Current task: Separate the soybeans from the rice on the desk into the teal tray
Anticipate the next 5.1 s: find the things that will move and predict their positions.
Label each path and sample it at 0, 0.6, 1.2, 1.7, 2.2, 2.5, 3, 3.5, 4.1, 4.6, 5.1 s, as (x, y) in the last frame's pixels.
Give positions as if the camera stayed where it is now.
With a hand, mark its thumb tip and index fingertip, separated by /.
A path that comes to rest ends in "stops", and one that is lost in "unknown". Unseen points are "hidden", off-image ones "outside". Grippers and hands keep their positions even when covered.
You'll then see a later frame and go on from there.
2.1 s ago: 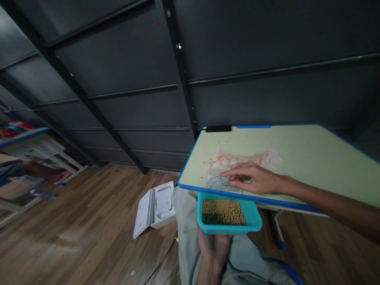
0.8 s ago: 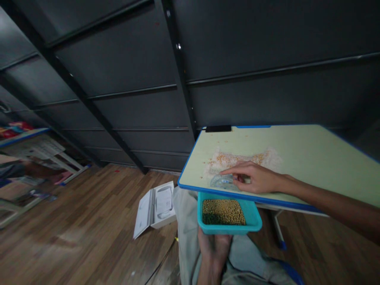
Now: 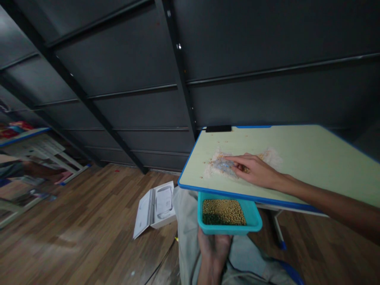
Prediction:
clear plastic protractor: (226, 165) (223, 170) (221, 173) (220, 180) (221, 184) (222, 173) (227, 160) (228, 164) (233, 147) (253, 135) (258, 143)
right hand: (235, 169)/(222, 160) (233, 172)/(220, 164) (231, 175)/(219, 168) (231, 181)/(218, 174) (232, 184)/(218, 177) (232, 175)/(220, 168) (237, 163)/(226, 156) (237, 167)/(225, 158) (243, 148)/(237, 142) (260, 137)/(256, 133) (265, 142)/(261, 141)

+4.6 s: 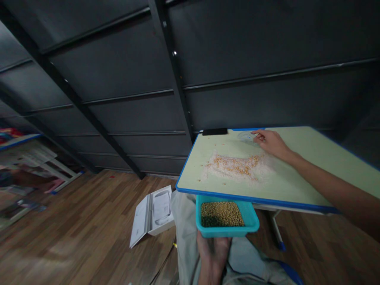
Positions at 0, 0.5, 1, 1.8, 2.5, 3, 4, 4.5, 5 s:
clear plastic protractor: (248, 137) (253, 145) (250, 154) (247, 157) (239, 159) (230, 161) (224, 170) (222, 174) (222, 178)
right hand: (255, 139)/(251, 135) (260, 143)/(256, 143) (252, 151)/(253, 152) (249, 156)/(246, 153) (241, 158)/(235, 156) (235, 160)/(227, 156) (229, 170)/(219, 165) (228, 174)/(218, 169) (228, 177)/(218, 172)

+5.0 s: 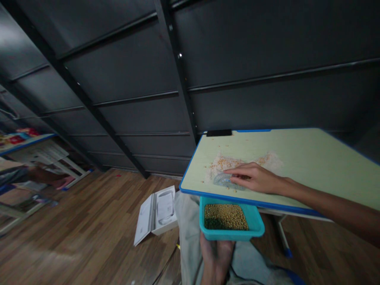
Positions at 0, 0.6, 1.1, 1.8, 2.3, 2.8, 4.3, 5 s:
clear plastic protractor: (226, 180) (226, 188) (227, 188) (227, 188) (227, 186) (229, 168) (228, 175) (227, 181)
right hand: (232, 180)/(222, 174) (232, 188)/(222, 182) (233, 188)/(223, 182) (233, 188)/(222, 182) (232, 186)/(222, 181) (235, 168)/(225, 163) (232, 174)/(223, 168) (231, 180)/(221, 174)

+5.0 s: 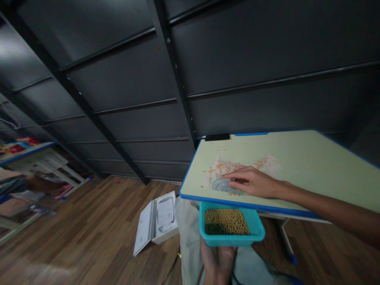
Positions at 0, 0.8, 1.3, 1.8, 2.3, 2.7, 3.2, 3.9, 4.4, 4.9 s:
clear plastic protractor: (226, 185) (227, 192) (229, 189) (230, 192) (229, 177) (229, 170) (228, 173) (226, 179) (226, 183) (225, 184)
right hand: (230, 185)/(220, 178) (230, 191)/(221, 185) (236, 187)/(227, 184) (237, 191)/(229, 188) (234, 178)/(226, 174) (235, 171)/(229, 166) (233, 174)/(225, 168) (231, 179)/(222, 174) (231, 182)/(220, 177) (230, 184)/(220, 179)

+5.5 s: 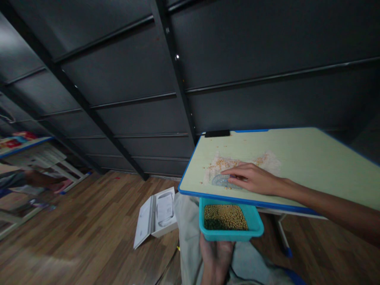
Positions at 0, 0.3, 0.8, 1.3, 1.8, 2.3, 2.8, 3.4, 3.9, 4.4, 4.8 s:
clear plastic protractor: (225, 181) (225, 181) (225, 182) (225, 182) (225, 184) (224, 187) (225, 187) (225, 186) (228, 169) (234, 159) (231, 165)
right hand: (229, 181)/(220, 176) (229, 181)/(220, 176) (230, 181)/(220, 177) (230, 182)/(220, 177) (230, 183)/(220, 178) (230, 186)/(220, 181) (230, 187)/(220, 181) (230, 186)/(219, 180) (233, 170)/(224, 164) (239, 158)/(233, 153) (235, 164)/(229, 160)

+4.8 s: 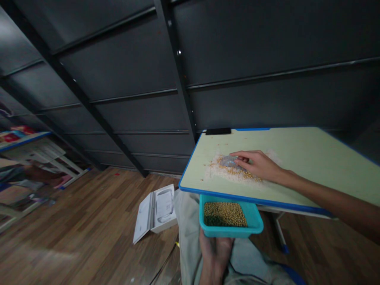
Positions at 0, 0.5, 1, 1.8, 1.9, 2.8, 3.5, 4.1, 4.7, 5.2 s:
clear plastic protractor: (232, 162) (227, 170) (225, 176) (225, 185) (225, 184) (225, 176) (226, 184) (231, 185) (230, 172) (232, 163)
right hand: (236, 161)/(230, 157) (232, 170)/(223, 165) (230, 175)/(221, 171) (231, 185)/(221, 179) (231, 184)/(221, 179) (231, 176)/(221, 170) (232, 183)/(222, 178) (238, 182)/(229, 179) (235, 173)/(227, 170) (236, 161)/(229, 158)

